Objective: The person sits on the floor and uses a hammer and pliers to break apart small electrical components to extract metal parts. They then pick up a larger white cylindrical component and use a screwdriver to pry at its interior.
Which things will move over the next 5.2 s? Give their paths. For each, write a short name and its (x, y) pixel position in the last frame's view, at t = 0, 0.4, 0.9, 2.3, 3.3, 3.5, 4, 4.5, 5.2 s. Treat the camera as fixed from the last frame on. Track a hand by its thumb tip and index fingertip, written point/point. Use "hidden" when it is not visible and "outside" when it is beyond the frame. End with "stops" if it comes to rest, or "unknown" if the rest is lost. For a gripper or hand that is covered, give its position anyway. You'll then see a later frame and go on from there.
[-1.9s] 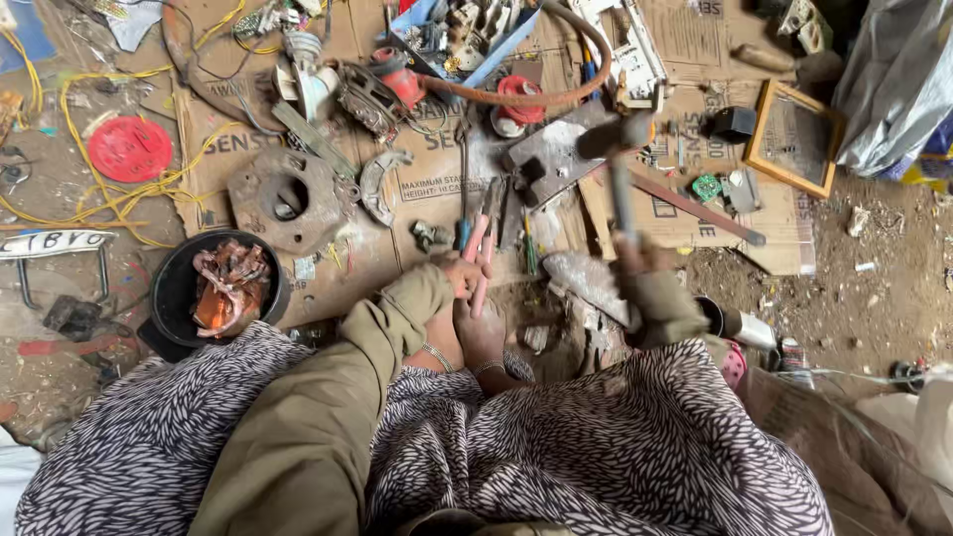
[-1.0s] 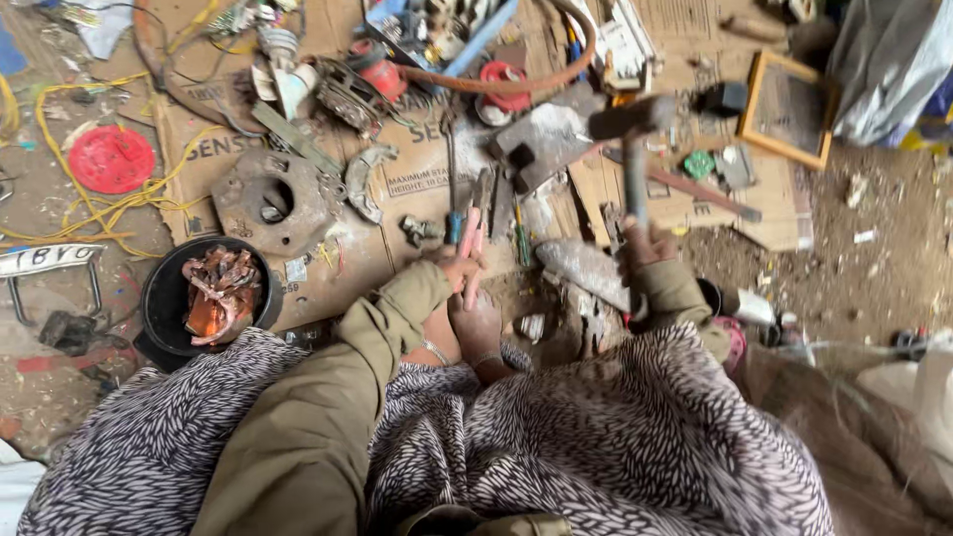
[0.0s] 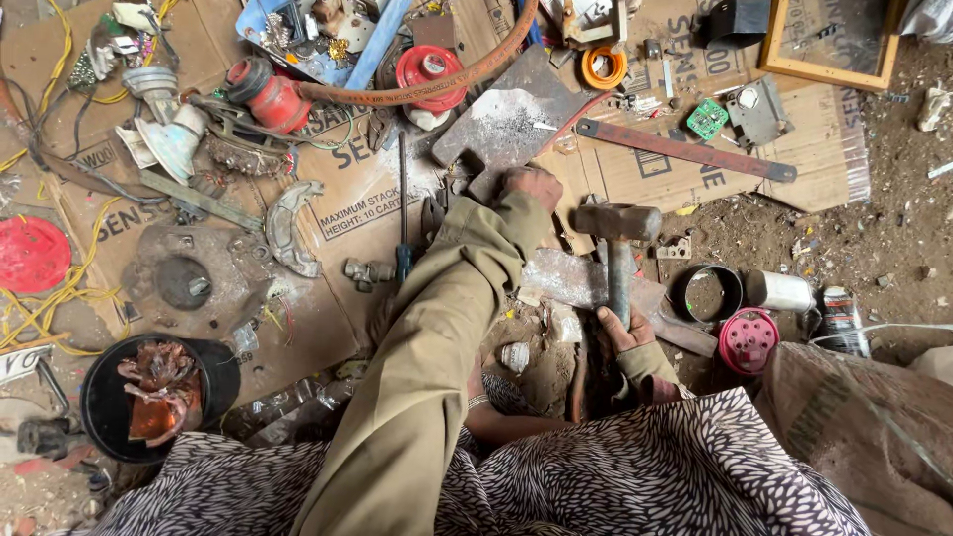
metal-handled hammer: (619, 261) (622, 259) (625, 259) (635, 257) (623, 248) (623, 249) (621, 248) (546, 186) (542, 209)
left hand: (536, 205)/(540, 202) (528, 200)/(528, 197) (534, 153)/(540, 139) (139, 360)/(126, 354) (535, 205)/(532, 191) (521, 179)/(519, 171) (502, 178)/(495, 148) (486, 184)/(477, 160) (459, 197)/(457, 176)
right hand: (603, 311)/(600, 314) (605, 311)/(604, 320) (606, 310)/(606, 318) (612, 305)/(615, 309) (601, 297)/(605, 307) (601, 298)/(603, 305) (604, 302)/(609, 291) (563, 241)/(585, 236) (549, 250)/(579, 235)

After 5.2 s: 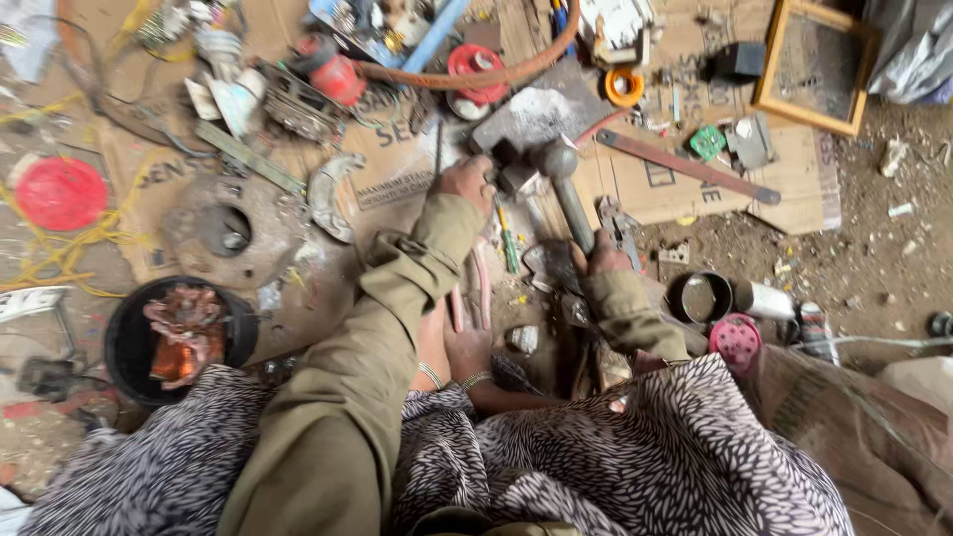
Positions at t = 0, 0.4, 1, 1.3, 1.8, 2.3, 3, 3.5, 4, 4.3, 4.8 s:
metal-handled hammer: (567, 197) (716, 110) (588, 161) (827, 132) (617, 143) (586, 137) (702, 95) (735, 98) (583, 157) (661, 176) (676, 232)
tiny electrical component: hidden (537, 141) (537, 141) (537, 141) (537, 141) (537, 141) (537, 141) (537, 141) (537, 141) (537, 141) (583, 80)
left hand: (489, 181)/(488, 161) (472, 182)/(472, 163) (467, 202)/(466, 188) (460, 209)/(459, 195) (457, 210)/(455, 195) (458, 206)/(455, 191) (458, 203)/(455, 188) (461, 206)/(460, 191) (464, 210)/(463, 194) (490, 187)/(494, 183) (593, 96)/(594, 83)
right hand: (572, 235)/(600, 224) (681, 204)/(673, 199) (604, 229)/(604, 237) (700, 210)/(702, 196) (621, 214)/(613, 230) (616, 206)/(610, 180) (602, 192)/(620, 178) (699, 201)/(693, 222) (596, 210)/(605, 222) (645, 239)/(638, 242) (646, 269)/(642, 284)

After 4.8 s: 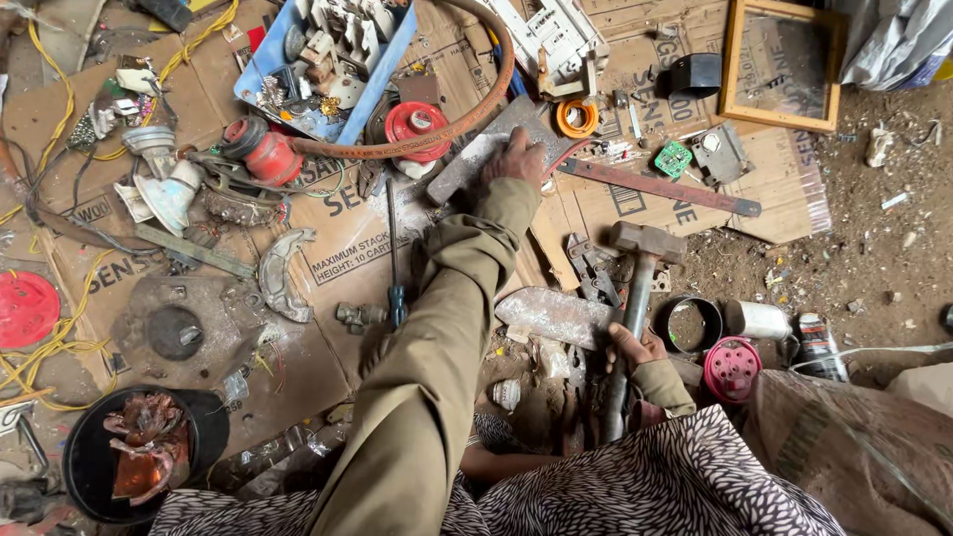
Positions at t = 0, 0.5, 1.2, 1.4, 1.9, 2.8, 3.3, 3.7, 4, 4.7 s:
metal-handled hammer: (640, 286) (637, 282) (630, 286) (633, 292) (627, 301) (627, 302) (632, 301) (640, 302) (657, 296) (641, 306)
tiny electrical component: (447, 252) (500, 174) (342, 426) (304, 467) (267, 471) (271, 418) (249, 430) hidden hidden hidden
left hand: (537, 160)/(536, 147) (490, 167)/(490, 163) (440, 254)/(447, 233) (430, 269)/(443, 236) (411, 261)/(419, 234) (385, 257)/(387, 246) (362, 260)/(365, 258) (251, 268)/(262, 268) (129, 356)/(155, 352) (225, 318)/(232, 310)

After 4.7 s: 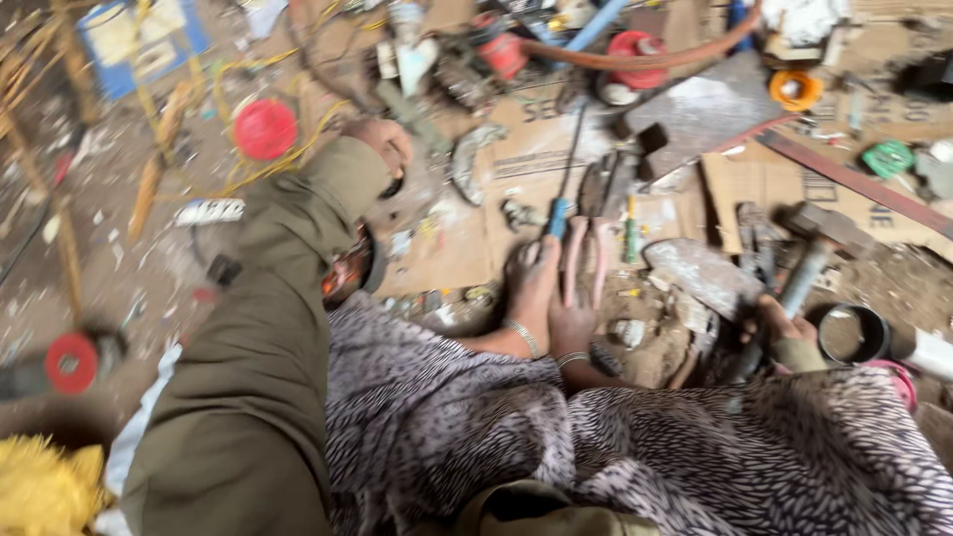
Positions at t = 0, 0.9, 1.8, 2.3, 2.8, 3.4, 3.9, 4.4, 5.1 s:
metal-handled hammer: (806, 274) (816, 252) (806, 252) (806, 247) (816, 252) (815, 252) (808, 246) (811, 255) (815, 260)
white cylindrical lamp holder: (408, 63) (408, 63) (408, 63) (408, 63) (408, 63) (408, 63) (408, 63) (417, 44) (481, 18)
small grey-green metal fitting: (521, 214) (521, 214) (521, 214) (521, 214) (513, 174) (498, 142) stops
left hand: (400, 162)/(407, 157) (541, 167)/(535, 166) (517, 133)/(516, 131) (420, 86)/(420, 74) (525, 213)/(535, 193) (534, 167)/(524, 161) (539, 167)/(536, 156) (415, 61)/(378, 31) (467, 35)/outside
right hand: (767, 298)/(761, 309) (771, 291)/(764, 299) (770, 283)/(765, 294) (771, 279)/(765, 291) (775, 284)/(769, 295) (773, 285)/(764, 297) (769, 282)/(763, 294) (775, 288)/(767, 295) (776, 287)/(766, 299)

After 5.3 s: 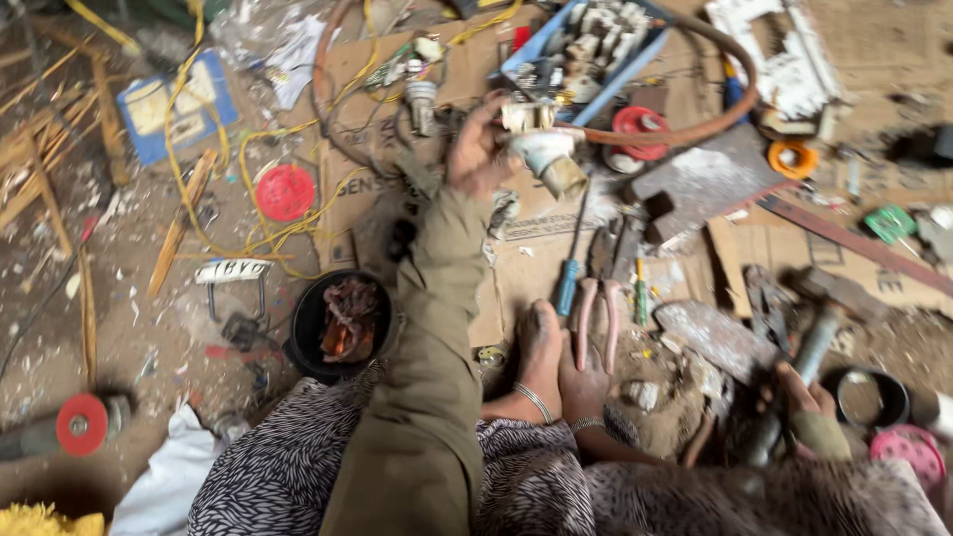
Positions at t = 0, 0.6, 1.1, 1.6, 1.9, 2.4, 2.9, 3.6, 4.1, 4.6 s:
metal-handled hammer: (820, 337) (838, 341) (834, 348) (866, 357) stops
white cylindrical lamp holder: (542, 149) (567, 338) (609, 236) (672, 263) (721, 306) (707, 309) (699, 355) (702, 338) (711, 330) (718, 331)
left hand: (516, 164)/(503, 103) (548, 293)/(559, 287) (569, 245)/(578, 219) (646, 280)/(640, 254) (711, 343)/(704, 274) (721, 326)/(716, 264) (706, 398)/(753, 338) (713, 356)/(740, 302) (723, 353)/(733, 292) (749, 361)/(750, 291)
right hand: (779, 362)/(771, 373) (798, 365)/(790, 374) (775, 360)/(781, 373) (790, 331)/(788, 318) (773, 314)/(742, 321) (786, 325)/(747, 330) (690, 401)/(667, 381) (684, 374)/(684, 358) (680, 386)/(688, 382) (709, 365)/(715, 355)

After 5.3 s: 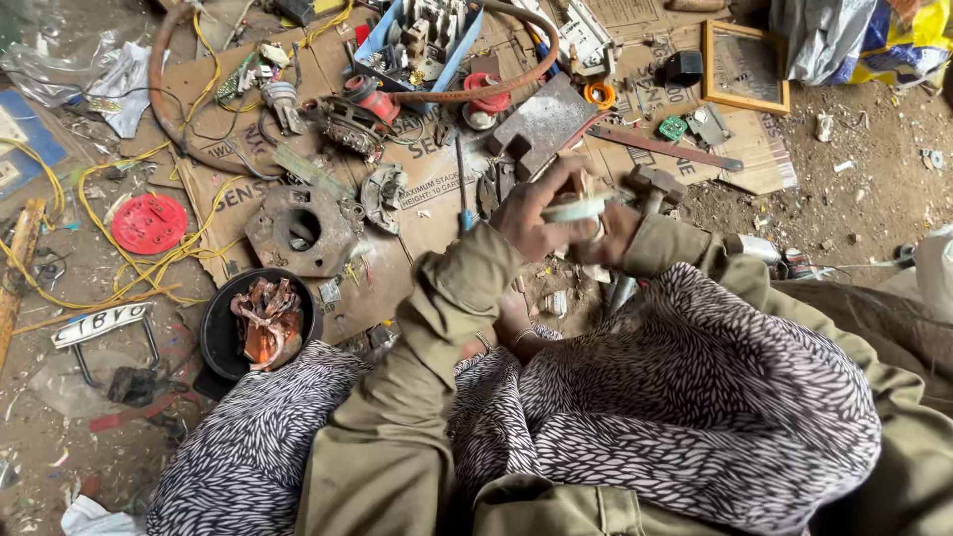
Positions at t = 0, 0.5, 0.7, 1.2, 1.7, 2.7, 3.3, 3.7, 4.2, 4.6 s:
white cylindrical lamp holder: (576, 211) (570, 206) (545, 181) (553, 186) (541, 176) (533, 179) (535, 185) (546, 175) (547, 171) (553, 177)
left hand: (590, 216)/(579, 164) (570, 208)/(572, 164) (564, 188)/(529, 146) (571, 193)/(546, 149) (549, 209)/(543, 165) (514, 168)/(526, 144) (502, 163)/(533, 155) (540, 181)/(531, 133) (552, 171)/(540, 128) (558, 180)/(541, 130)
right hand: (587, 235)/(583, 235) (570, 255)/(570, 247) (563, 233)/(566, 219) (561, 229)/(570, 215) (584, 237)/(582, 215) (575, 204)/(584, 186) (573, 209)/(588, 179) (609, 188)/(596, 181) (588, 202)/(600, 186) (595, 200)/(582, 183)

